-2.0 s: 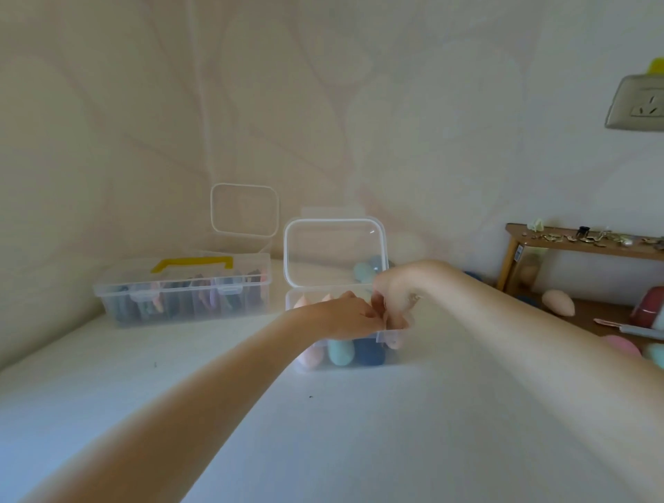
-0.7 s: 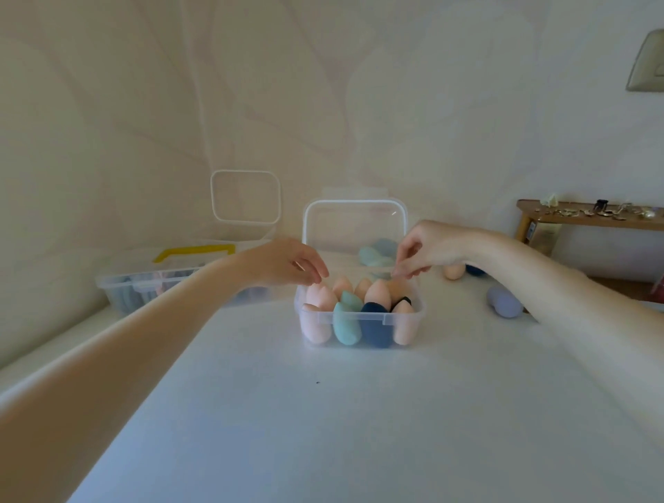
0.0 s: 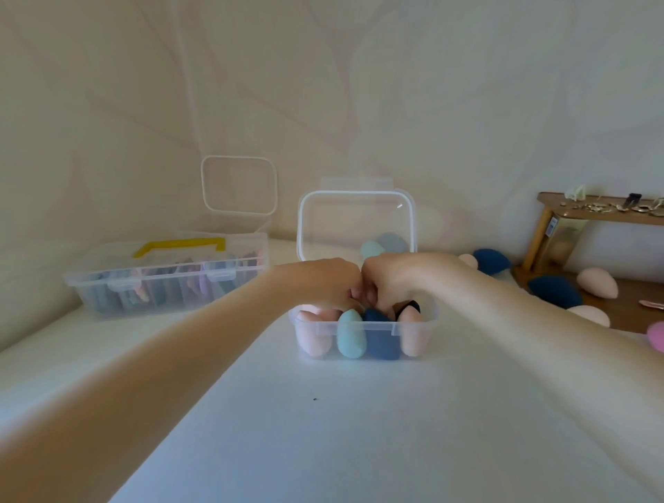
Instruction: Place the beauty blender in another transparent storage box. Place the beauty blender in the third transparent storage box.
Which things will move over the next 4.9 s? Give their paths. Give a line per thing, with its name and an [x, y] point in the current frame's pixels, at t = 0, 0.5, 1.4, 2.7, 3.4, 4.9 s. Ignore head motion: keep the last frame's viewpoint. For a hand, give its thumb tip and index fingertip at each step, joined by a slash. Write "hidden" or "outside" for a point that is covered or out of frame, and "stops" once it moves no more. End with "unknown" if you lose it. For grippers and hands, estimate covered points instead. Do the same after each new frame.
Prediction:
clear lidded box full of sponges: [363, 319] [363, 319] [361, 303] [362, 330] [320, 281] [315, 248]
clear box with hinged lid: [239, 225] [239, 225] [239, 225] [239, 225] [239, 225] [229, 190]
left hand: [360, 307]/[345, 313] [344, 281]/[348, 279] [303, 202]/[289, 198] [339, 323]/[334, 285] [265, 254]/[274, 243] [215, 190]/[219, 194]
right hand: [382, 305]/[378, 306] [380, 291]/[375, 284] [407, 211]/[413, 203] [402, 315]/[389, 294] [358, 283]/[350, 261] [246, 198]/[245, 199]

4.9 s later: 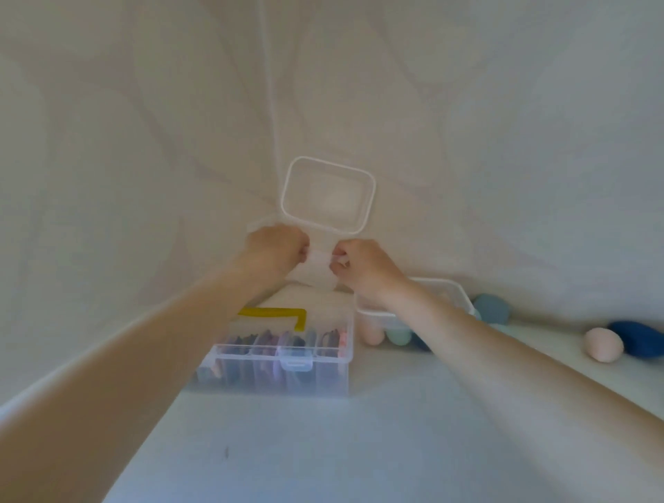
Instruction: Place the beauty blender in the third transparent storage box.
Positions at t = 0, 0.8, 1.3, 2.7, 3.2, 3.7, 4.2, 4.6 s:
clear box with hinged lid: [314, 249] [562, 467] outside stops
mint green sponge: hidden hidden hidden [409, 364] [382, 353] [414, 376] [422, 398] [419, 407]
mint green sponge: [532, 355] [532, 355] [532, 355] [532, 355] [532, 355] [597, 449] [490, 426] [461, 428]
pale pink sponge: hidden hidden [559, 372] hidden outside stops
left hand: [303, 251]/[304, 253] [531, 428]/[505, 413] [545, 405]/[508, 398] [379, 349]/[395, 325] [387, 358]/[387, 324] [418, 388]/[416, 351] [428, 404]/[434, 363] [433, 414]/[430, 366]
right hand: [334, 260]/[331, 259] [584, 444]/[571, 420] [525, 333]/[502, 314] [417, 374]/[392, 348] [448, 337]/[437, 334] [602, 483]/[556, 422] [464, 392]/[468, 398] [446, 410]/[449, 407]

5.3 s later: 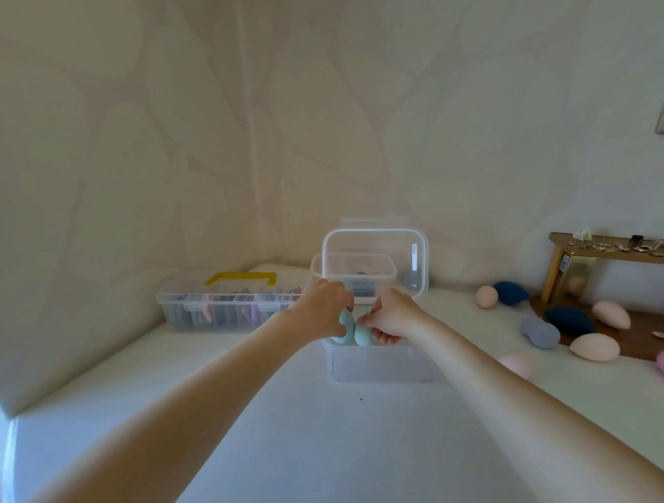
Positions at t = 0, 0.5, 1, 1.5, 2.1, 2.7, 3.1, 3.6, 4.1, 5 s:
pale pink sponge: [516, 364] [516, 364] [521, 372] [408, 296] [398, 334] [396, 331] [394, 318] [392, 315] [404, 319] [427, 326]
gray-green sponge: [412, 280] [412, 280] [412, 280] [412, 280] [412, 280] [412, 280] [416, 277] [418, 275] [429, 296] hidden
peach sponge: [486, 297] [486, 297] [486, 297] [486, 297] [486, 297] [486, 297] [486, 297] [486, 297] [477, 298] [456, 302]
left hand: [347, 321]/[353, 301] [358, 318]/[371, 305] [371, 328]/[370, 305] [369, 330]/[375, 300] [368, 328]/[385, 296] [383, 325]/[399, 306] [377, 313]/[392, 299] [375, 315]/[389, 299] [395, 322]/[402, 305] [410, 320]/[425, 308]
right hand: [361, 321]/[367, 328] [370, 316]/[374, 319] [499, 363]/[487, 345] [404, 293]/[394, 281] [397, 332]/[395, 318] [464, 273]/[453, 277] [414, 305]/[415, 279] [405, 300]/[411, 281] [459, 300]/[444, 303] [451, 314]/[439, 299]

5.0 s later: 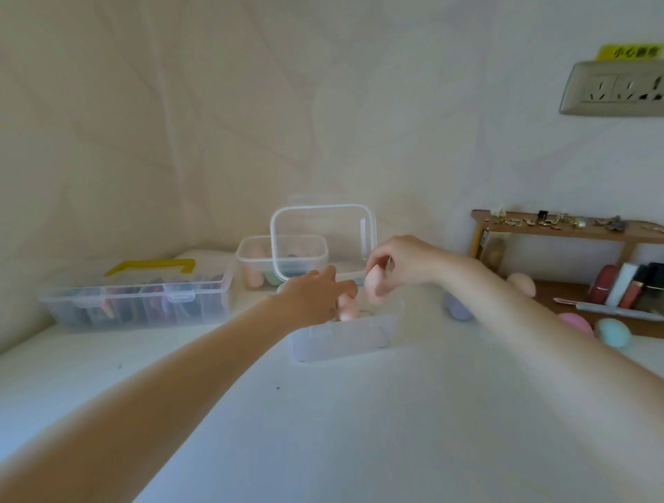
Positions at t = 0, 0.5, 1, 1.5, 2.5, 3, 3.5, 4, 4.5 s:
clear box with hinged lid: [339, 316] [339, 316] [339, 316] [339, 316] [348, 313] [371, 317] [380, 318] stops
pale pink sponge: [348, 308] [350, 308] hidden hidden hidden hidden [388, 311] stops
peach sponge: [377, 282] [367, 303] [368, 307] [369, 303] hidden hidden [413, 315] stops
lavender gourd-shaped sponge: [458, 307] [458, 307] [461, 306] [399, 251] [315, 332] [333, 332] stops
pale pink teardrop sponge: [504, 316] [504, 316] [504, 316] [504, 316] [504, 316] [504, 316] [484, 294] [464, 272] [442, 248]
left hand: [336, 303]/[353, 289] [345, 296]/[366, 278] [356, 308]/[376, 304] [355, 310]/[376, 302] [302, 290]/[312, 289] [342, 308]/[340, 293] [339, 297]/[349, 302] [350, 298]/[352, 305] [353, 306]/[350, 306]
right hand: [375, 294]/[364, 279] [366, 300]/[362, 281] [457, 284]/[445, 285] [398, 262]/[407, 239] [330, 334]/[315, 312] [343, 320]/[331, 306] [401, 269]/[386, 277] [506, 328]/[493, 315] [437, 260]/[448, 234]

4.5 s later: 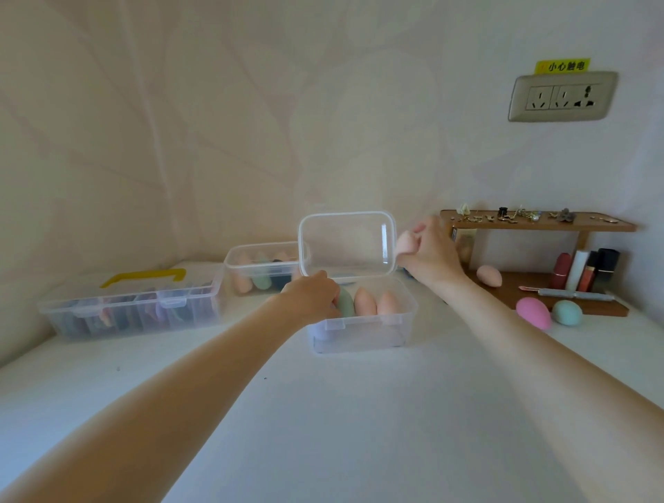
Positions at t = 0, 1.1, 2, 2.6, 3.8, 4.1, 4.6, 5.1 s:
pale pink teardrop sponge: [407, 244] [342, 324] stops
dark blue sponge: [410, 266] [410, 266] [420, 238] [370, 315] [371, 321] stops
navy sponge: [447, 281] [447, 281] [447, 281] [447, 281] [447, 281] [447, 281] [447, 281] [434, 254]
left hand: [331, 302]/[330, 303] [349, 316]/[347, 314] [351, 323]/[352, 311] [351, 310]/[353, 303] [355, 318]/[355, 301] [364, 307]/[357, 284] [378, 319]/[377, 309] [378, 313]/[390, 316]
right hand: [403, 255]/[412, 232] [373, 240]/[367, 243] [408, 243]/[417, 232] [373, 323]/[354, 309] [367, 330]/[358, 317] [358, 329]/[360, 315] [423, 254]/[420, 259] [434, 265]/[439, 264]

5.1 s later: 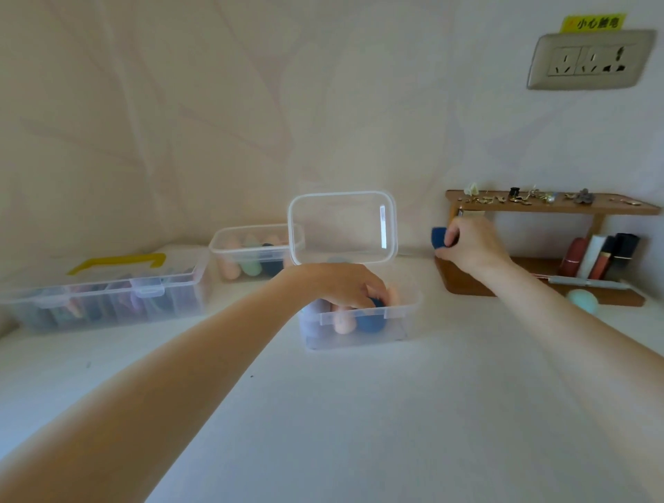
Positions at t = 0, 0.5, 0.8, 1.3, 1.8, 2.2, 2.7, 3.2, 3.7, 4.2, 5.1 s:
navy sponge: [442, 239] [393, 286] [394, 309] stops
bright pink sponge: [545, 298] [545, 298] [545, 298] [545, 298] [545, 298] [504, 285] [445, 265] [373, 240] [327, 292] [324, 319] [318, 327]
left hand: [377, 304]/[390, 307] [373, 301]/[381, 304] [371, 299]/[378, 303] [361, 312]/[377, 305] [356, 299]/[368, 284] [389, 265]/[407, 271] [456, 281]/[468, 287] [333, 280]/[341, 281] [316, 304]/[318, 289] [313, 289]/[305, 299] [307, 289]/[316, 283]
right hand: [439, 250]/[445, 250] [393, 289]/[376, 284] [389, 310]/[387, 297] [384, 301]/[384, 302] [395, 306]/[393, 288] [411, 282]/[400, 274] [541, 314]/[535, 297] [368, 243]/[367, 229] [313, 282]/[304, 287] [319, 312]/[318, 306] [325, 309]/[317, 309]

